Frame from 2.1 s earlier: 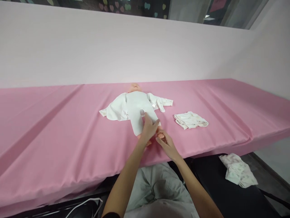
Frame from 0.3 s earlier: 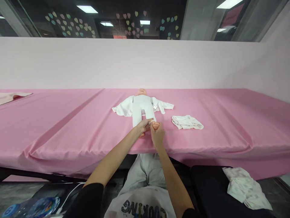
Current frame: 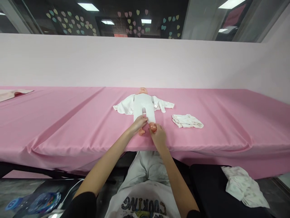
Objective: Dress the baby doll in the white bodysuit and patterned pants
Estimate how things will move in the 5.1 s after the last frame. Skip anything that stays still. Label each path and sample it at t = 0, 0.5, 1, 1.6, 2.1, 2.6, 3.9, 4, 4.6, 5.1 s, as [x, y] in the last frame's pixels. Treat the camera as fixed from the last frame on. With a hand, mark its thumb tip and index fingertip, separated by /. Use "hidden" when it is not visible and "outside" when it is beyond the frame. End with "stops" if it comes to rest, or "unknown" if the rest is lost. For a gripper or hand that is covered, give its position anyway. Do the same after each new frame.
white patterned baby pants: [187, 121] [187, 121] [187, 121] [187, 121] [159, 163] [150, 175] [145, 163] [154, 138] [166, 98] [180, 131]
left hand: [149, 118]/[149, 118] [144, 133]/[141, 126] [145, 133]/[138, 124] [144, 147]/[142, 140] [167, 183]/[163, 158] [167, 195]/[160, 162] [143, 163]/[146, 154] [152, 147]/[152, 138] [171, 89]/[161, 86] [185, 118]/[177, 121]
right hand: [151, 128]/[154, 127] [149, 131]/[152, 129] [148, 131]/[150, 128] [183, 126]/[186, 120] [164, 160]/[160, 160] [161, 169]/[158, 168] [154, 159]/[160, 162] unknown

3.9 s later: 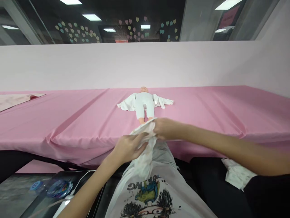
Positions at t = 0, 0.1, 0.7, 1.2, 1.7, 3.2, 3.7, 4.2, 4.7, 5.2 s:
white patterned baby pants: [146, 147] [153, 127] [162, 91] [177, 120] [174, 113] [157, 97] [160, 111] [156, 102] [164, 96] [154, 105]
left hand: [144, 143]/[146, 136] [151, 131]/[151, 125] [164, 81]/[156, 79] [177, 105]/[172, 110] [159, 101]/[156, 105] [151, 67]/[153, 71] [158, 88]/[154, 90] [147, 81]/[153, 80] [161, 88]/[160, 86] [152, 87]/[155, 86]

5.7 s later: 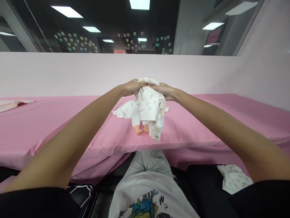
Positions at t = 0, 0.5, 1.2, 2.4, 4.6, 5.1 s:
baby doll with white body: [137, 112] [137, 112] [137, 112] [137, 112] [135, 102] [138, 105]
white patterned baby pants: [151, 107] [149, 121] [148, 119] [145, 117] [139, 113] [136, 116]
left hand: [150, 86]/[150, 87] [146, 98]/[149, 101] [145, 107]/[149, 106] [131, 108]/[134, 109] unknown
right hand: [146, 88]/[148, 88] [144, 106]/[143, 105] [148, 109]/[147, 105] [143, 108]/[141, 105] [138, 101]/[134, 101] [132, 107]/[132, 95]

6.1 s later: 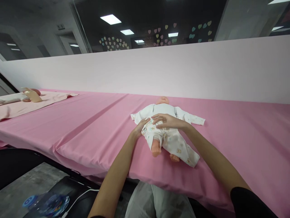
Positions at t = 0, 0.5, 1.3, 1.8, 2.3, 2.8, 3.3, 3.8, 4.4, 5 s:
white patterned baby pants: [166, 137] [167, 137] [167, 137] [165, 138] [164, 135] [161, 135] stops
left hand: [151, 119]/[154, 119] [150, 117]/[152, 120] [155, 120]/[158, 120] [160, 127]/[162, 124] [159, 125]/[162, 122] [158, 120]/[160, 120] [157, 119]/[159, 119] [158, 120]/[161, 120] stops
right hand: [157, 127]/[151, 119] [160, 125]/[158, 123] [161, 115]/[162, 118] [162, 115]/[162, 117] [160, 119]/[158, 119] [159, 122]/[158, 119] [160, 122]/[158, 120] [160, 121]/[159, 119] [160, 118]/[159, 116] [160, 124]/[156, 118]

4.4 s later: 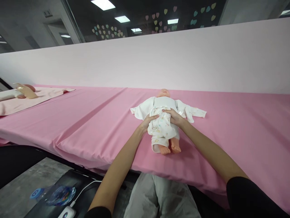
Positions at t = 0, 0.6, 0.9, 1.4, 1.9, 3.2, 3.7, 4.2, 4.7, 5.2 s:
white patterned baby pants: [161, 128] [160, 127] [161, 126] [161, 126] [161, 127] [163, 128] [164, 130] [161, 129] [162, 130] [165, 133]
left hand: [160, 116]/[161, 113] [158, 116]/[160, 115] [161, 117]/[162, 111] [161, 116]/[161, 112] [159, 115]/[161, 113] [165, 123]/[166, 115] [165, 122]/[167, 116] [162, 122]/[163, 118] [163, 127]/[164, 123] [163, 128]/[162, 126]
right hand: [161, 111]/[159, 110] [160, 118]/[157, 112] [161, 111]/[158, 106] [162, 110]/[159, 105] [163, 116]/[158, 108] [165, 117]/[161, 112] [178, 132]/[172, 124] [181, 139]/[170, 136] [170, 112]/[168, 104] [169, 116]/[166, 108]

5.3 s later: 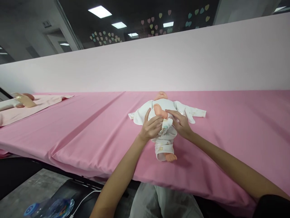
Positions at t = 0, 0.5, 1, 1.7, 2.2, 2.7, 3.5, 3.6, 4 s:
left hand: [164, 132]/[162, 129] [165, 129]/[162, 129] [159, 124]/[160, 116] [158, 121]/[160, 115] [162, 124]/[162, 120] [164, 127]/[162, 111] [164, 130]/[164, 111] [164, 130]/[165, 111] [165, 128]/[166, 114]
right hand: [170, 117]/[164, 112] [165, 129]/[162, 112] [162, 128]/[161, 114] [164, 128]/[165, 123] [172, 134]/[166, 130] [175, 135]/[164, 123] [176, 135]/[165, 123] [176, 135]/[165, 122] [176, 133]/[165, 120]

